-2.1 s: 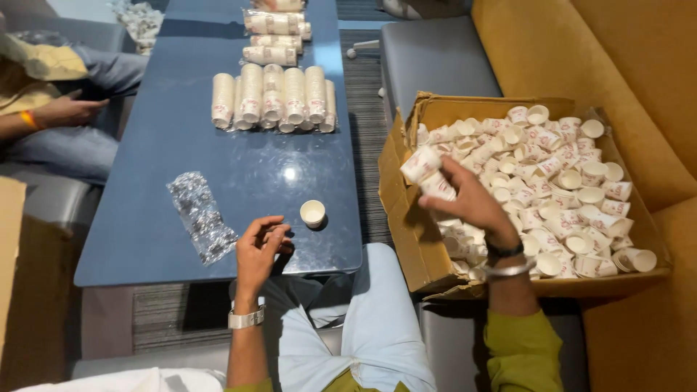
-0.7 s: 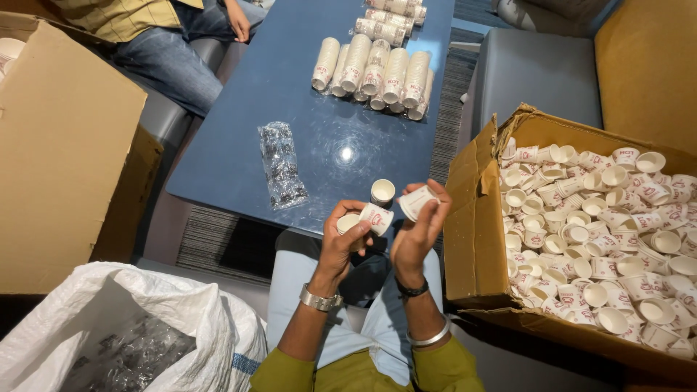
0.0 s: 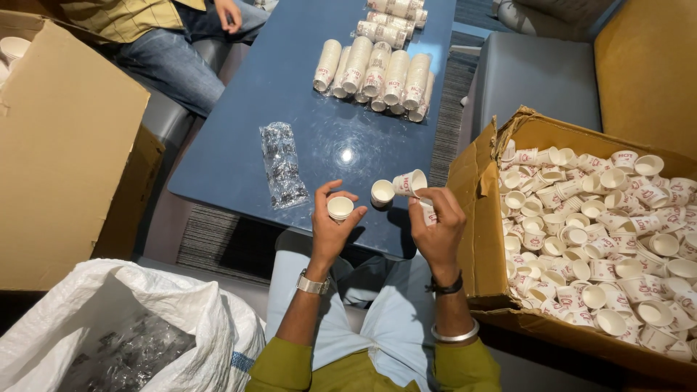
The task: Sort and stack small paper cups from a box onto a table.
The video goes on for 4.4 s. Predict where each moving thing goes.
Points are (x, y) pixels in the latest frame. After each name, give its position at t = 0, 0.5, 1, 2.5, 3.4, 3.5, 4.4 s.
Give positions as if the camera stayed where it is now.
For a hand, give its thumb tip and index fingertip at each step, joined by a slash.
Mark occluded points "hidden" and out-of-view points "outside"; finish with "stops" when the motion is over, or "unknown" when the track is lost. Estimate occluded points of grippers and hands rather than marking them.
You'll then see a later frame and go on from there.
bunch of paper cups: (340, 208) (340, 208) (342, 216) (348, 214) (341, 217) (342, 218) (349, 220)
white paper cup: (409, 183) (383, 189) hidden hidden hidden hidden hidden
white paper cup: (428, 213) (418, 213) (409, 213) (391, 204) hidden hidden hidden
left hand: (365, 211)/(342, 185) (362, 208)/(341, 186) (365, 220)/(352, 205) (360, 224)/(355, 200) (363, 223)/(359, 199) (362, 223)/(356, 197) (372, 231)/(353, 195)
right hand: (413, 198)/(415, 192) (392, 200)/(392, 187) (410, 200)/(406, 179) (405, 215)/(405, 212) (369, 220)/(370, 213) (379, 213)/(380, 208) (358, 231)/(359, 224)

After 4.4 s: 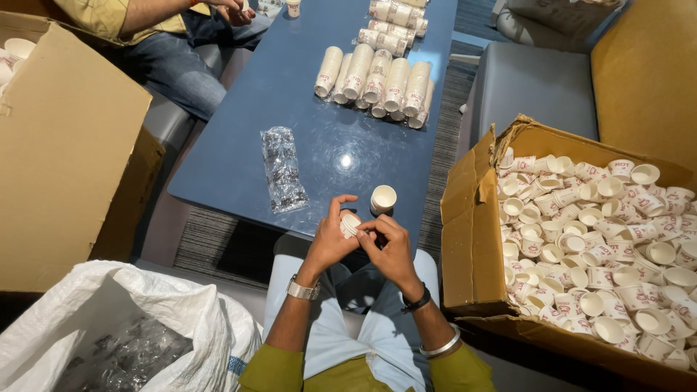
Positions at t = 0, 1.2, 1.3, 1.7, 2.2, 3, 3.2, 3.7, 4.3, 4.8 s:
bunch of paper cups: (350, 224) (349, 225) (348, 228) (350, 228) (350, 229) (387, 189) (379, 198) hidden hidden hidden
bunch of paper cups: hidden hidden hidden hidden hidden hidden hidden hidden (516, 236) (540, 223)
white paper cup: hidden hidden hidden (366, 208) (383, 199) hidden hidden hidden hidden hidden
left hand: (372, 235)/(353, 199) (367, 236)/(352, 199) (366, 236)/(352, 199) (370, 237)/(352, 198) (371, 241)/(353, 199) (371, 249)/(350, 189) (371, 249)/(351, 190) (372, 240)/(353, 187) (374, 227)/(354, 182) (374, 229)/(359, 187)
right hand: (358, 235)/(359, 228) (358, 228)/(360, 228) (359, 224)/(363, 224) (377, 211)/(377, 209) (389, 208)/(388, 203) (393, 202)/(392, 196) (387, 212)/(382, 204) (524, 198)/(508, 183) (516, 252)/(508, 232) (547, 225)/(538, 214)

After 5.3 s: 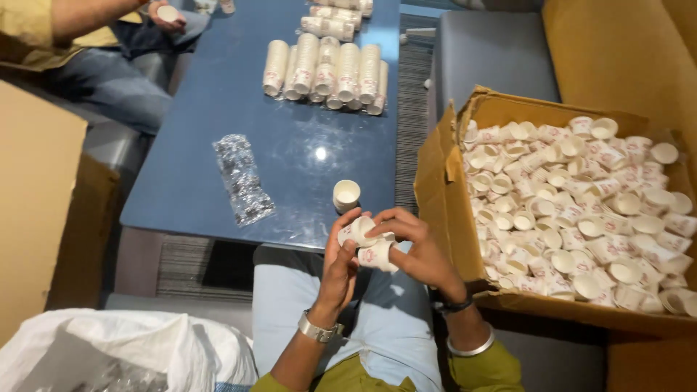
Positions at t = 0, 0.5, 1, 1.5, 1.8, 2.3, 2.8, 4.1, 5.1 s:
bunch of paper cups: (367, 242) (332, 237) (307, 231) (296, 218) (286, 202) (294, 201) (294, 202) (296, 205) (296, 209)
white paper cup: hidden hidden (325, 244) (332, 226) (348, 188) hidden hidden hidden hidden
white paper cup: hidden hidden hidden hidden hidden (303, 216) (337, 187) hidden hidden
left hand: (349, 240)/(356, 212) (304, 222)/(324, 217) (281, 224)/(291, 216) (264, 213)/(281, 207) (248, 201)/(271, 191) (257, 196)/(278, 190) (258, 197)/(275, 189) (263, 199)/(280, 193) (263, 200)/(288, 192)
right hand: (390, 250)/(372, 236) (344, 248)/(350, 241) (328, 261)/(327, 252) (344, 239)/(344, 232) (361, 203)/(354, 194) (314, 236)/(312, 224) (347, 202)/(346, 195) (356, 200)/(347, 191) (362, 192)/(351, 178)

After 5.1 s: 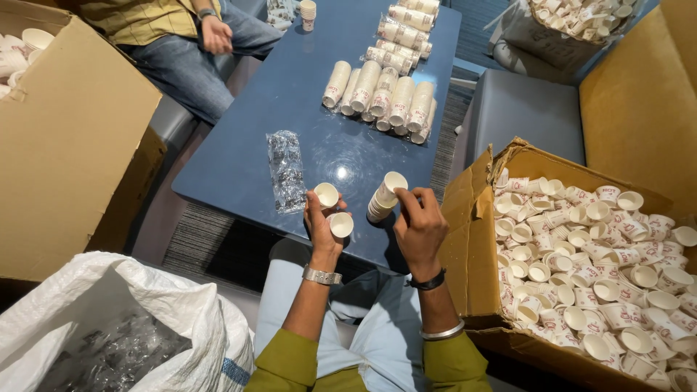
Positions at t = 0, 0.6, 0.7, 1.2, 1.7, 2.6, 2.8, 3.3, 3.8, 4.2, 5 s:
bunch of paper cups: (333, 209) (329, 199) (328, 197) (333, 199) (355, 202) (350, 200) (354, 202) (350, 201) (353, 202) (382, 187) hidden
white paper cup: (341, 225) (342, 224) (346, 221) (389, 193) hidden hidden hidden hidden hidden hidden hidden
left hand: (307, 194)/(328, 192) (309, 195)/(329, 196) (309, 196)/(328, 195) (317, 196)/(334, 192) (350, 206)/(356, 190) (342, 201)/(352, 188) (348, 205)/(354, 189) (343, 203)/(350, 189) (343, 204)/(353, 191) (329, 197)/(347, 183) (338, 192)/(354, 182)
right hand: (404, 204)/(399, 188) (340, 240)/(342, 232) (349, 234)/(350, 226) (398, 208)/(393, 196) (365, 216)/(366, 209) (394, 206)/(389, 195) (362, 218)/(363, 206) (402, 193)/(404, 186) (382, 205)/(382, 192) (393, 196)/(395, 189) (397, 201)/(401, 188)

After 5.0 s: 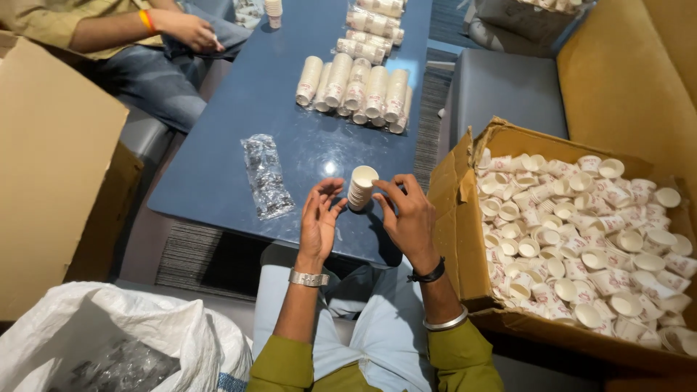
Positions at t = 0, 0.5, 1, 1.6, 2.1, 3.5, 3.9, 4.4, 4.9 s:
bunch of paper cups: hidden hidden (483, 250) (532, 216) (392, 240) (318, 209) stops
white paper cup: hidden hidden hidden hidden hidden (379, 183) (364, 180) hidden hidden
white paper cup: hidden hidden hidden hidden hidden hidden hidden (325, 221) (377, 176)
left hand: (315, 193)/(331, 180) (311, 183)/(326, 177) (312, 183)/(325, 178) (311, 187)/(326, 180) (384, 243)/(384, 204) (305, 192)/(312, 186) (302, 191)/(312, 186) (295, 194)/(310, 188) (292, 198)/(307, 191)
right hand: (375, 196)/(377, 182) (496, 215)/(503, 192) (492, 267)/(470, 237) (527, 239)/(525, 200) (392, 268)/(398, 207) (393, 174)/(388, 166) (368, 178)/(360, 168) (321, 241)/(327, 232) (384, 198)/(382, 188)

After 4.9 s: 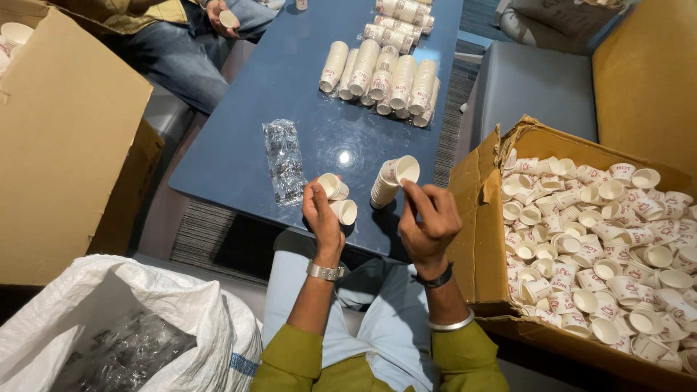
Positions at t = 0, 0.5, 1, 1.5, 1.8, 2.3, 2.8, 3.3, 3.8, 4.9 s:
stack of paper cups: (384, 186) (384, 186) (384, 186) (384, 186) (384, 186) (384, 186) (384, 186) (384, 186) (384, 186) (399, 187)
bunch of paper cups: (337, 197) (338, 197) (336, 197) (336, 196) (337, 196) (336, 190) (337, 195) (352, 199) (350, 189) (348, 184)
white paper cup: hidden hidden (385, 191) (392, 173) hidden hidden hidden hidden hidden hidden
white paper cup: hidden hidden hidden hidden (345, 210) (349, 209) (399, 168) hidden hidden hidden
left hand: (314, 186)/(328, 181) (318, 185)/(328, 179) (320, 184)/(328, 178) (322, 186)/(329, 179) (322, 186)/(328, 179) (322, 189)/(331, 181) (318, 198)/(338, 189) (337, 199)/(350, 191) (343, 180)/(347, 178) (389, 199)/(384, 181)
right hand: (408, 192)/(407, 182) (377, 205)/(378, 196) (393, 206)/(393, 199) (409, 196)/(398, 177) (347, 227)/(348, 216) (351, 225)/(351, 219) (413, 182)/(408, 171) (357, 215)/(355, 207) (408, 173)/(410, 161) (408, 186)/(396, 178)

